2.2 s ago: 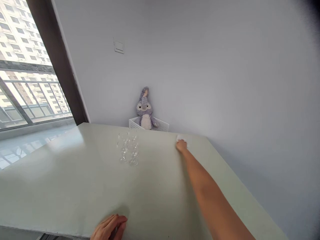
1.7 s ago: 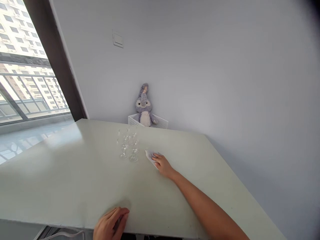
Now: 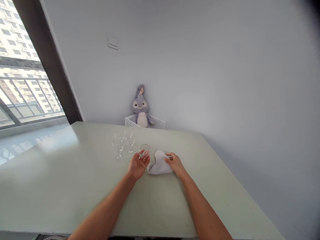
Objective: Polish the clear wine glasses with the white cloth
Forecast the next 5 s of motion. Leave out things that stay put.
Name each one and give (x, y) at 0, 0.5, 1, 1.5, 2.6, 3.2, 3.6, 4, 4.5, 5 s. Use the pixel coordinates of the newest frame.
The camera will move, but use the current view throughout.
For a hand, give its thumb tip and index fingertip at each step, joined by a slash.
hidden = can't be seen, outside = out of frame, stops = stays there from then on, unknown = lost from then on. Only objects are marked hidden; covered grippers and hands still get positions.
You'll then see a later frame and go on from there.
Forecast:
white cloth: (160, 164) (162, 183) (160, 180) (162, 167) (151, 179) (155, 178) (151, 179) (159, 179) (171, 151) (169, 171)
clear wine glass: (144, 153) (139, 150) (143, 152) (148, 153) (150, 162) (151, 159) (152, 162) (156, 164) (153, 153) (163, 168)
left hand: (141, 154)/(143, 151) (138, 152)/(140, 150) (141, 154)/(143, 151) (142, 152)/(144, 152) (150, 157)/(153, 157) (153, 161)/(154, 152) (150, 158)/(153, 154) (151, 165)/(152, 158) (150, 160)/(148, 158) (157, 170)/(157, 164)
right hand: (164, 158)/(165, 156) (162, 162)/(162, 162) (160, 161)/(164, 167) (168, 155)/(168, 148) (150, 171)/(147, 165) (155, 165)/(151, 159) (153, 170)/(148, 161) (158, 170)/(154, 164) (171, 157)/(165, 149) (165, 155)/(163, 161)

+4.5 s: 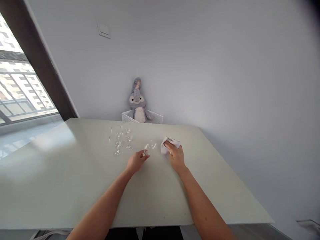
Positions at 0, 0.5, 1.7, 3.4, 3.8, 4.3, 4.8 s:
white cloth: (169, 145) (167, 165) (149, 182) (146, 177) stops
clear wine glass: (151, 147) (161, 162) (160, 150) (191, 135) stops
left hand: (148, 155)/(147, 153) (155, 164)/(155, 158) (152, 160)/(155, 152) (146, 154)/(144, 149) (145, 154)/(141, 148) (144, 154)/(142, 149) (134, 147)/(122, 146)
right hand: (169, 151)/(162, 144) (163, 149)/(161, 155) (152, 156)/(152, 153) unknown

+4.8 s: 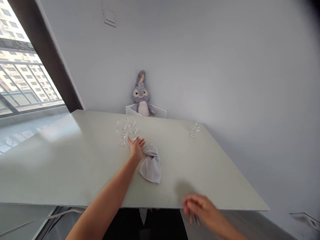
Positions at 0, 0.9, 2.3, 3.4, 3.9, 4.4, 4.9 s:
white cloth: (151, 165) (159, 159) (158, 153) (160, 153) (167, 154) (184, 131) (173, 138)
clear wine glass: (134, 131) (144, 130) (155, 143) (156, 143) (161, 142) (157, 134) (165, 144)
left hand: (141, 139)/(129, 137) (139, 129)/(142, 129) (154, 137)/(157, 138) (154, 138)/(156, 137) (158, 145)/(157, 140) (153, 140)/(152, 139) (160, 148)/(159, 149)
right hand: (191, 200)/(186, 199) (166, 140)/(166, 143) (154, 151)/(153, 150) (157, 148)/(155, 148) (166, 148)/(163, 145) (180, 139)/(176, 131) (166, 143)/(161, 140)

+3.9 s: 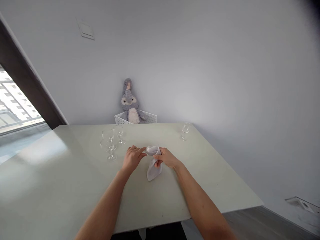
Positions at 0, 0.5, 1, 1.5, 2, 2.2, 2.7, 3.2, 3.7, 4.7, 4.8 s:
white cloth: (154, 165) (169, 137) (157, 147) (154, 145) (154, 147) (151, 150) (150, 156) (143, 173) stops
clear wine glass: (150, 151) (145, 142) (154, 153) (152, 147) (153, 143) (146, 148) (125, 141) (150, 154) (174, 136) (177, 132) (177, 132)
left hand: (147, 154)/(146, 149) (141, 149)/(141, 148) (149, 157)/(149, 158) (147, 152)/(147, 149) (150, 153)/(152, 152) (151, 151)/(146, 149) (135, 144)/(123, 138) (153, 157)/(145, 145) (152, 154)/(150, 148) (142, 150)/(140, 145) (129, 148)/(125, 145)
right hand: (154, 156)/(151, 153) (169, 145)/(164, 137) (154, 151)/(149, 149) (160, 145)/(154, 144) (151, 152)/(151, 154) (149, 155)/(149, 157) (149, 154)/(148, 156) (148, 157)/(145, 152) (171, 138)/(170, 140) (170, 143)/(168, 142) (159, 148)/(160, 152)

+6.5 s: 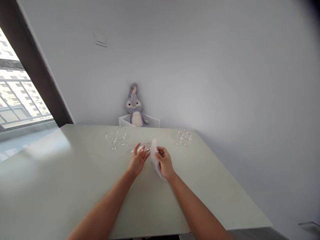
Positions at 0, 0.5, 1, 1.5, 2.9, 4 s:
white cloth: (156, 159) (147, 172) (145, 174) (149, 173) (157, 150) (149, 168)
clear wine glass: (143, 149) (146, 153) (145, 156) (148, 154) (154, 155) (147, 152)
left hand: (143, 149)/(140, 144) (152, 157)/(148, 146) (145, 150)/(148, 150) (149, 155)/(150, 149) (149, 162)/(148, 163) (151, 154)/(148, 149)
right hand: (157, 153)/(157, 149) (149, 161)/(146, 155) (146, 164)/(145, 158) (150, 160)/(149, 155) (151, 160)/(147, 155) (150, 158)/(147, 157)

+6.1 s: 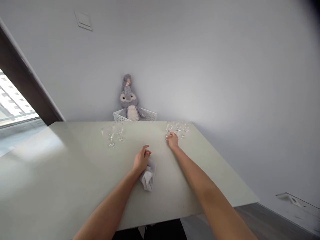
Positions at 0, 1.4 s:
white cloth: (148, 177) (150, 166)
left hand: (147, 153)/(150, 147) (104, 139)/(110, 141)

